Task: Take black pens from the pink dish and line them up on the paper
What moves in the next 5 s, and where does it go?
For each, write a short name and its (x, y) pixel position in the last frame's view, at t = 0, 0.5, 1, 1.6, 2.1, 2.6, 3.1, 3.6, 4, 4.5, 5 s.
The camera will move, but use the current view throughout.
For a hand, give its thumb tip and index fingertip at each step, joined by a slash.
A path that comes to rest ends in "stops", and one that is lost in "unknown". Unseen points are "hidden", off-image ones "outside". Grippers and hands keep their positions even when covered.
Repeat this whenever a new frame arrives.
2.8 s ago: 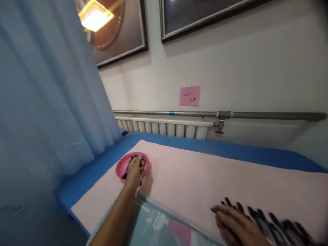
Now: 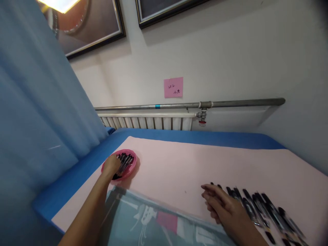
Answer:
black pen: (222, 209) (222, 209) (216, 205) (199, 198) (227, 196) (234, 195) (219, 208) (214, 204) (213, 204) (240, 198) (250, 197)
thin pen refill: hidden hidden hidden hidden hidden (200, 190) (193, 167) (194, 166) (194, 166) hidden hidden
pen cap with black clip: hidden hidden hidden (206, 191) (210, 191) (214, 192) stops
right hand: (205, 193)/(201, 188) (255, 185)/(249, 180) (256, 188)/(248, 182) (240, 191)/(232, 186) (225, 188)/(224, 197) (231, 187)/(229, 196) (213, 199)/(216, 209) (212, 202)/(216, 212) (211, 202)/(216, 212) (234, 188)/(234, 197) (242, 187)/(240, 194)

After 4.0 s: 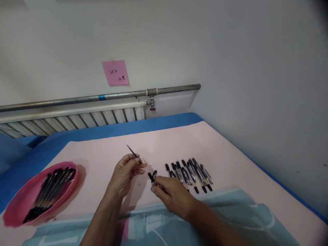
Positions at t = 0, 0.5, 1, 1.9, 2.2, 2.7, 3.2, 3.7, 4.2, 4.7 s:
black pen: (156, 187) (173, 173) (179, 169) (161, 182) (159, 182) (160, 181) (162, 182) (162, 188) (161, 185) (161, 184)
small metal pen tip: hidden hidden hidden (144, 160) (149, 162) (152, 163) (153, 163) (153, 163) (153, 163) hidden
left hand: (140, 158)/(138, 157) (156, 168)/(158, 169) (169, 185)/(170, 189) (144, 160)/(144, 157) (147, 161)/(147, 159) (154, 163)/(152, 163) (156, 165)/(155, 165) (155, 164)/(158, 164) (153, 163)/(157, 163) (154, 162)/(156, 165)
right hand: (154, 187)/(158, 194) (168, 166)/(169, 173) (173, 163)/(173, 169) (155, 183)/(162, 190) (155, 183)/(161, 190) (158, 180)/(156, 184) (158, 180)/(159, 185) (156, 180)/(159, 189) (157, 179)/(156, 184) (157, 180)/(153, 182)

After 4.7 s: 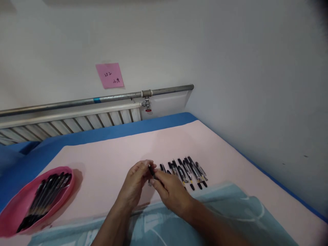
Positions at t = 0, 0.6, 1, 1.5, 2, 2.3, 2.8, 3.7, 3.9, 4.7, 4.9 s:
black pen: (157, 182) (158, 188) (158, 189) (160, 196) (169, 172) (157, 191) (154, 186) (152, 176) (154, 175) (52, 178) (40, 193)
pen cap with black clip: hidden hidden hidden hidden (149, 175) (137, 160) (143, 163) (143, 164) (144, 163) hidden hidden
left hand: (150, 162)/(152, 165) (150, 164)/(150, 168) (152, 165)/(152, 168) (148, 164)/(151, 167) (153, 176)/(150, 176) (138, 159)/(139, 159) (145, 161)/(145, 160) (147, 161)/(147, 165) (147, 160)/(147, 165) (60, 178)/(63, 178) (35, 194)/(45, 188)
right hand: (153, 180)/(150, 181) (153, 180)/(156, 188) (152, 181)/(155, 189) (153, 180)/(151, 191) (164, 163)/(162, 170) (151, 184)/(156, 192) (150, 183)/(156, 192) (152, 179)/(149, 183) (153, 178)/(151, 186) (148, 184)/(149, 188) (149, 183)/(150, 186)

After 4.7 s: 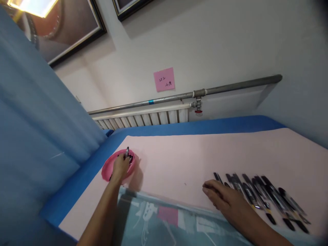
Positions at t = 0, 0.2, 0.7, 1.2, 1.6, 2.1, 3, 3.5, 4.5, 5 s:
black pen: (127, 156) (119, 163) hidden hidden hidden hidden hidden hidden hidden hidden
black pen: (220, 181) (220, 181) (220, 181) (223, 193) (236, 181) (254, 177) (230, 183) (213, 190) stops
thin pen refill: hidden hidden hidden (227, 195) (226, 198) (226, 203) (191, 165) (184, 159) stops
left hand: (130, 157)/(132, 158) (117, 162)/(121, 161) (174, 162)/(174, 162) (218, 185)/(215, 185) (227, 173)/(227, 181) (218, 179)/(213, 180) (188, 157)/(187, 160) (180, 152)/(178, 153) stops
right hand: (204, 187)/(204, 192) (204, 187)/(204, 191) (242, 173)/(236, 176) (244, 174)/(237, 176) (231, 182)/(222, 177) (243, 176)/(235, 169) (223, 185)/(216, 183) (208, 193)/(203, 192) stops

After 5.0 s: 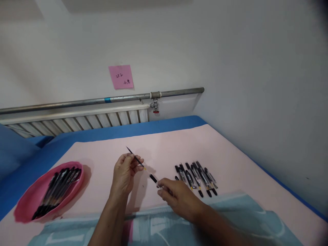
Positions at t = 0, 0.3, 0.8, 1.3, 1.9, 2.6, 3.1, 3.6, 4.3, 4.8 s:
black pen: (162, 188) (162, 187) (169, 179) (186, 164) (180, 167) (179, 169) (165, 183) (165, 182) (165, 180) (164, 185)
small metal pen tip: hidden hidden hidden hidden (166, 190) (156, 171) (148, 157) (153, 160) (156, 161) (156, 161)
left hand: (135, 154)/(133, 155) (136, 154)/(134, 156) (159, 166)/(162, 163) (183, 199)/(186, 203) (160, 180)/(160, 185) (170, 190)/(171, 192) (148, 159)/(149, 157) (152, 161)/(153, 159) (156, 161)/(157, 161) (154, 160)/(158, 160)
right hand: (160, 190)/(156, 189) (159, 189)/(156, 189) (165, 177)/(162, 177) (182, 163)/(179, 160) (176, 167)/(173, 164) (175, 168)/(172, 167) (162, 184)/(161, 188) (162, 184)/(161, 186) (162, 183)/(160, 185) (160, 184)/(161, 189)

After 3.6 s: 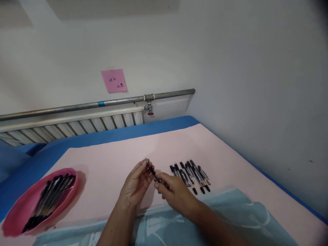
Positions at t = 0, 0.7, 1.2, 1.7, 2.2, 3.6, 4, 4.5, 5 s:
black pen: (159, 182) (159, 180) (158, 184) (158, 183) (159, 184) (158, 183) (159, 187) (160, 186) (184, 160)
small metal pen tip: (147, 161) (150, 162) (150, 162) (150, 164) hidden (150, 164) (150, 163) (151, 163) (180, 142)
left hand: (146, 162)/(148, 160) (150, 162)/(151, 162) (148, 161)/(152, 161) (149, 162)/(151, 164) (152, 163)/(154, 166) (150, 163)/(154, 163) (150, 163)/(154, 164) (151, 164)/(155, 165) (159, 169)/(163, 166)
right hand: (157, 184)/(155, 186) (157, 183)/(155, 185) (155, 185)/(155, 189) (155, 185)/(153, 188) (156, 185)/(155, 189) (156, 184)/(156, 189) (155, 184)/(157, 191) (155, 185)/(156, 190) (180, 160)/(176, 161)

